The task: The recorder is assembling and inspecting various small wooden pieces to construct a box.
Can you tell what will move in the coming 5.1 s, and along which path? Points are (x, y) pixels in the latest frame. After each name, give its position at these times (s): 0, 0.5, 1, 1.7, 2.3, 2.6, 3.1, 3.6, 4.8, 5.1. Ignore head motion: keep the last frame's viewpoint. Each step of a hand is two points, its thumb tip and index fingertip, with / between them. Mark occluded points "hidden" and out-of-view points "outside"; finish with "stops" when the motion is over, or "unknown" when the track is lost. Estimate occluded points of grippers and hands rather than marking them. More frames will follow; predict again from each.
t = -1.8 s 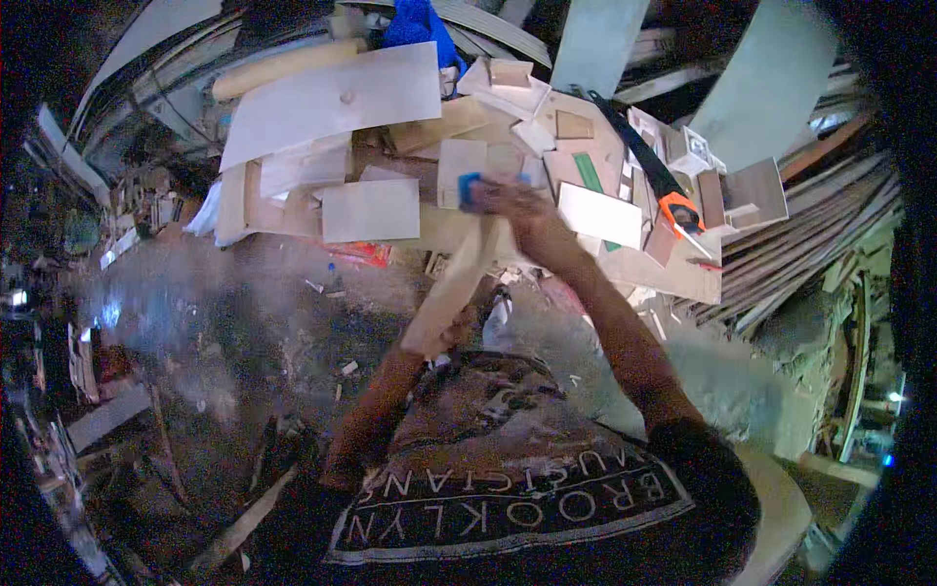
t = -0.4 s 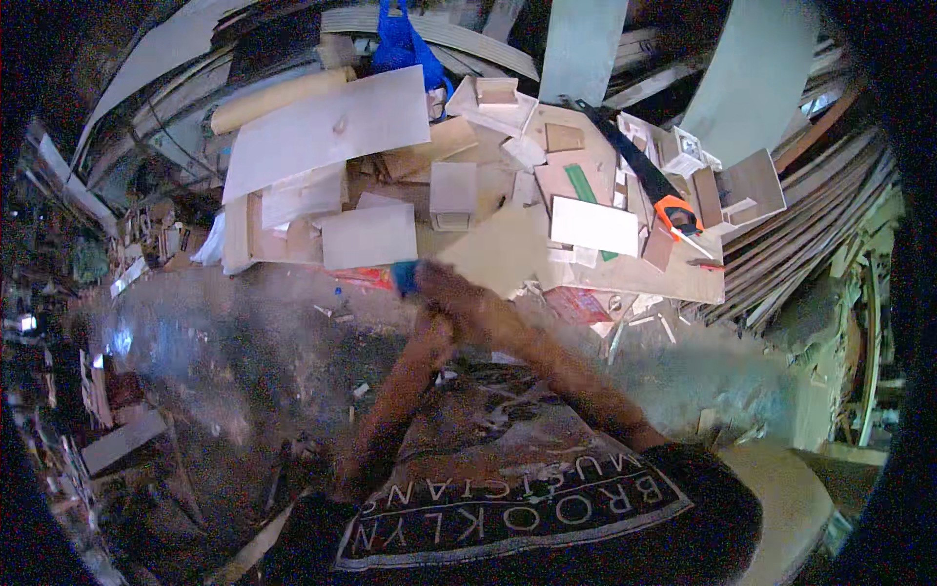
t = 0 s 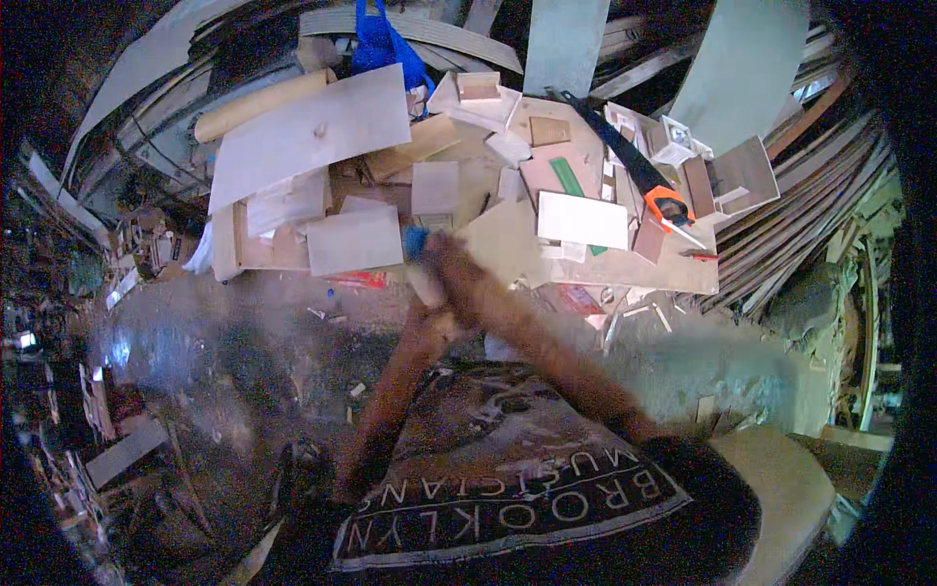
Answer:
blue sanding block with sandpaper: (420, 243) (521, 186) (511, 167) (493, 134) (486, 169) (451, 186) (503, 147) (472, 220) (555, 124) (555, 124)
long plywood panel: (483, 256) (472, 264) (476, 250) (466, 234) (490, 267) (486, 264) (470, 256) (459, 264) (478, 157) (471, 137)
left hand: (459, 307)/(446, 275) (457, 304)/(451, 277) (452, 296)/(445, 271) (455, 234)/(451, 216) (489, 251)/(483, 222) (479, 242)/(469, 212) (469, 254)/(467, 219) (447, 280)/(439, 247) (423, 194)/(417, 167) (391, 161)/(401, 142)
right hand: (466, 260)/(456, 235) (519, 226)/(522, 198) (545, 252)/(543, 238) (494, 156)/(496, 131) (494, 208)/(492, 173) (471, 215)/(462, 185) (520, 181)/(506, 159) (508, 243)/(491, 221) (543, 139)/(546, 133) (539, 139)/(539, 125)

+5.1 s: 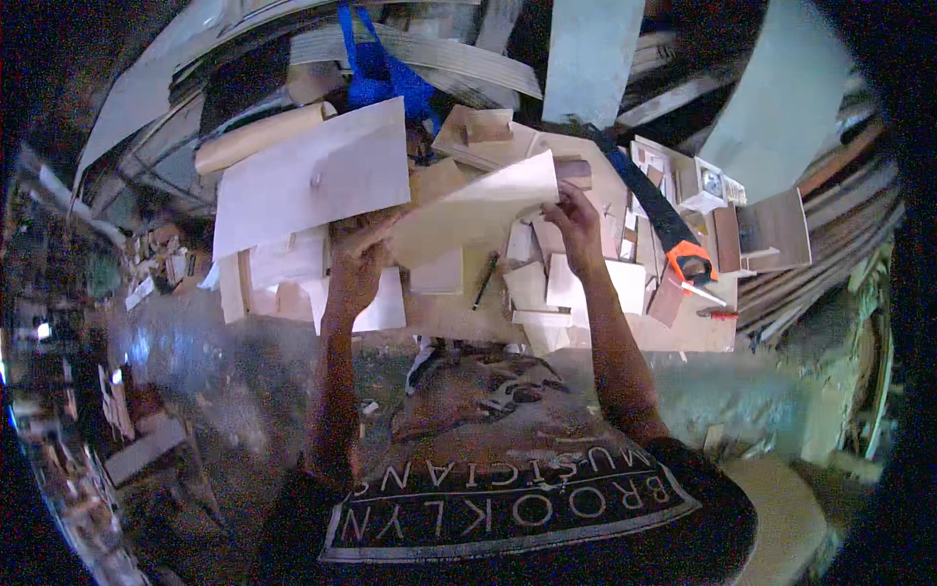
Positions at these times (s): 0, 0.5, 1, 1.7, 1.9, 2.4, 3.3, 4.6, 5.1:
long plywood panel: (468, 209) (435, 215) (433, 245) (432, 239) (427, 236) (449, 237) (431, 240) (436, 250) (426, 253)
small wooden box: (436, 272) (436, 272) (436, 272) (466, 258) (460, 252) (466, 256) (473, 268) (474, 276) (474, 288)
left hand: (379, 244)/(389, 220) (367, 224)/(375, 211) (387, 253)/(393, 245) (406, 262)/(420, 243) (416, 251)/(428, 228) (453, 241)/(464, 232) (463, 249)/(454, 238) (458, 306)/(448, 277) (458, 324)/(439, 287)
right hand: (548, 205)/(550, 185) (506, 218)/(506, 213) (503, 247)/(505, 239) (456, 289)/(495, 251) (454, 287)/(489, 248) (451, 295)/(489, 245) (492, 247)/(493, 228) (499, 246)/(489, 237) (493, 242)/(485, 236)

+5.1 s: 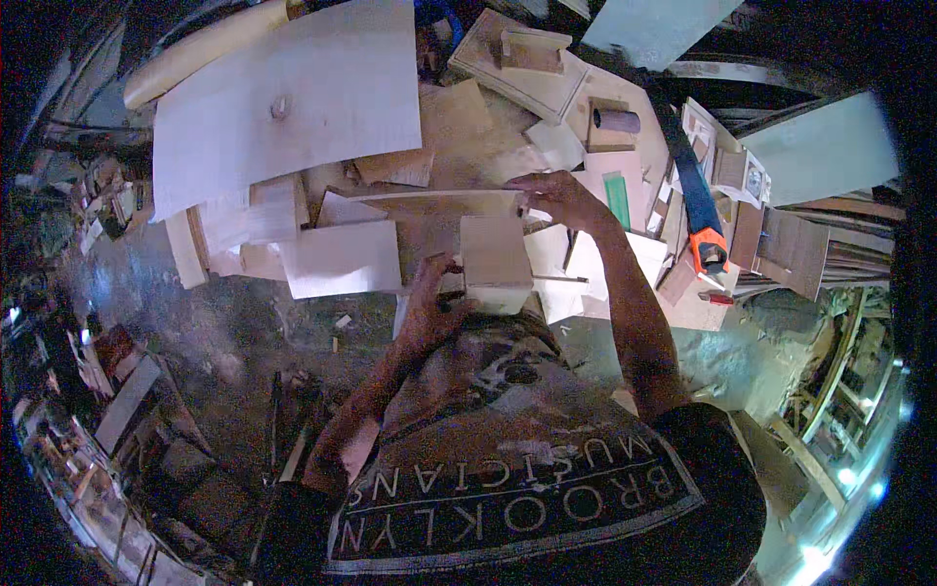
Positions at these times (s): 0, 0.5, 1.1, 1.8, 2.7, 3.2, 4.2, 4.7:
long plywood panel: (432, 202) (438, 196) (450, 190) (452, 186) (446, 179) (435, 191) (444, 192) (436, 190)
small wooden box: (495, 261) (496, 254) (493, 233) (490, 230) (484, 223) (479, 228) (472, 230) (471, 227)
left hand: (472, 301)/(453, 258) (473, 253)/(469, 221) (465, 215)/(465, 177) (463, 188)/(483, 180) (486, 194)/(496, 182) (459, 197)/(462, 186) (480, 198)/(487, 180) (480, 198)/(480, 186)
right hand: (520, 202)/(508, 188) (521, 203)/(512, 189) (526, 186)/(515, 172) (527, 208)/(535, 182) (516, 205)/(523, 189) (492, 223)/(504, 194) (477, 222)/(498, 193) (480, 222)/(502, 190)

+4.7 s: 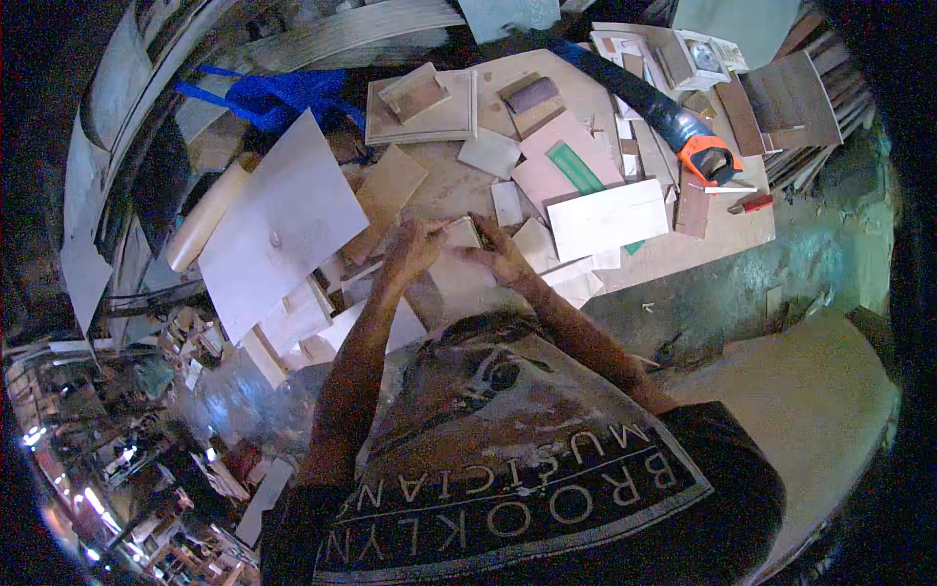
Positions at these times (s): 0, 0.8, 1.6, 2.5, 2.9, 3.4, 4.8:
long plywood panel: (410, 246) (404, 255) (404, 247) (403, 247) (388, 261) (396, 247) (403, 245)
white rectangular plywood piece: (373, 328) (373, 328) (373, 328) (373, 328) (383, 327) (273, 283) (267, 287)
left hand: (446, 234)/(447, 224) (465, 276)/(449, 219) (489, 267)/(465, 209) (407, 289)/(370, 292) (382, 357)/(364, 348) (282, 322)/(272, 320) (385, 325)/(359, 310)
right hand: (459, 254)/(473, 215) (474, 254)/(471, 215) (511, 281)/(467, 196) (497, 280)/(445, 202) (497, 283)/(446, 203) (498, 283)/(450, 204) (505, 277)/(457, 204)

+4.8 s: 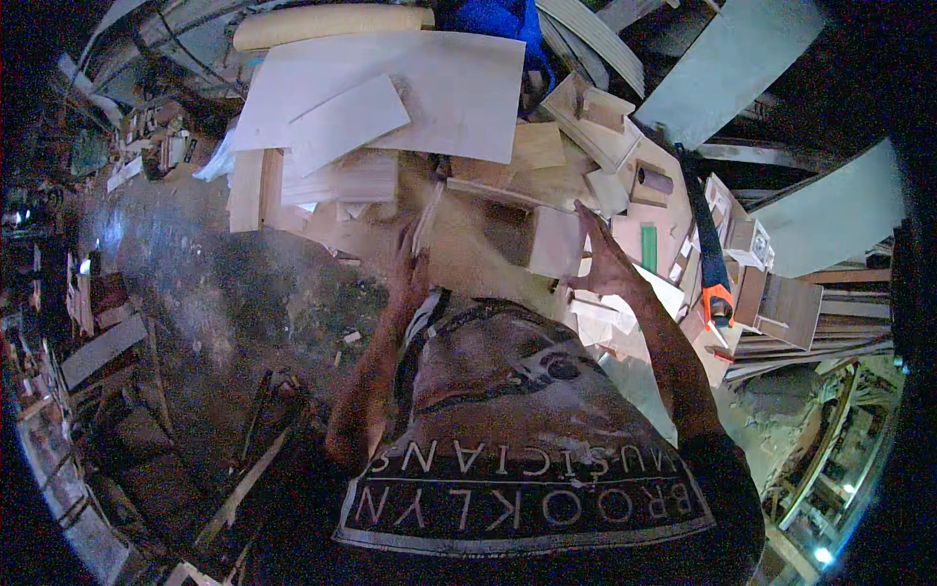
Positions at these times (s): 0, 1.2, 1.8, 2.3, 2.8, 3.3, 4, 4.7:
small square plywood piece: (429, 217) (439, 211) (450, 217) (459, 221) (462, 223) (450, 220) (447, 212) (443, 211)
left hand: (425, 250)/(413, 218) (445, 238)/(433, 188) (448, 259)/(441, 186) (456, 265)/(449, 195) (471, 250)/(449, 192) (458, 248)/(445, 199) (461, 252)/(437, 172) (451, 254)/(439, 176)

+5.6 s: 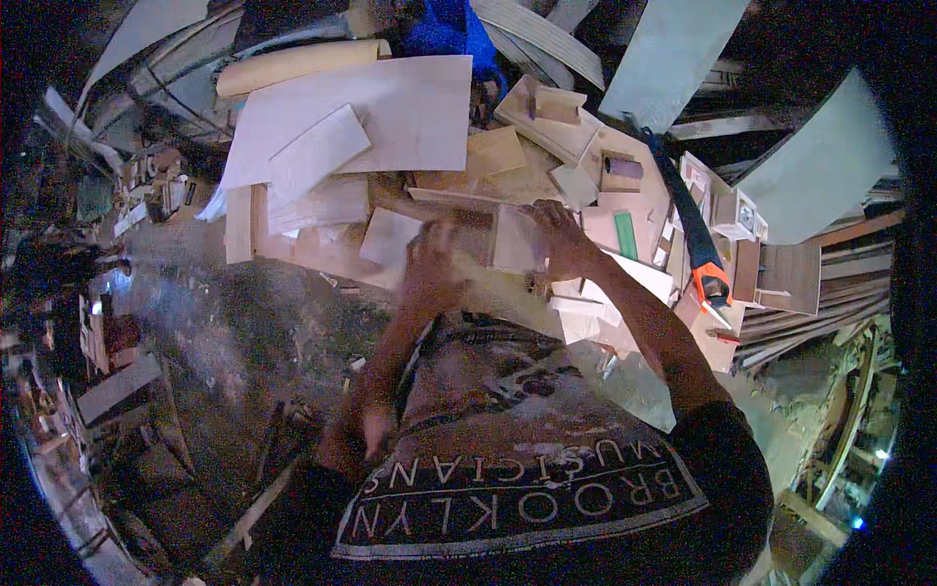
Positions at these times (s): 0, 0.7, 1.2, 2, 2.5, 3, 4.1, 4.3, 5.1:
long plywood panel: (466, 201) (474, 249) (479, 282) stops
small wooden box: (517, 239) (518, 210) (499, 200) (508, 245) (506, 240) (509, 241) (498, 229) (482, 219) (619, 295)
left hand: (465, 274)/(446, 226) (502, 240)/(491, 175) (463, 204)/(472, 204) (490, 247)/(494, 243) (469, 263)/(478, 224) (475, 255)/(485, 230) (460, 253)/(489, 200) (450, 241)/(475, 219) (597, 344)/(587, 293)
right hand: (537, 280)/(525, 207) (565, 234)/(596, 176) (537, 215)/(539, 209) (517, 266)/(521, 250) (521, 248)/(522, 244) (515, 277)/(524, 246) (513, 238)/(526, 235) (495, 222)/(507, 228) (648, 284)/(638, 275)

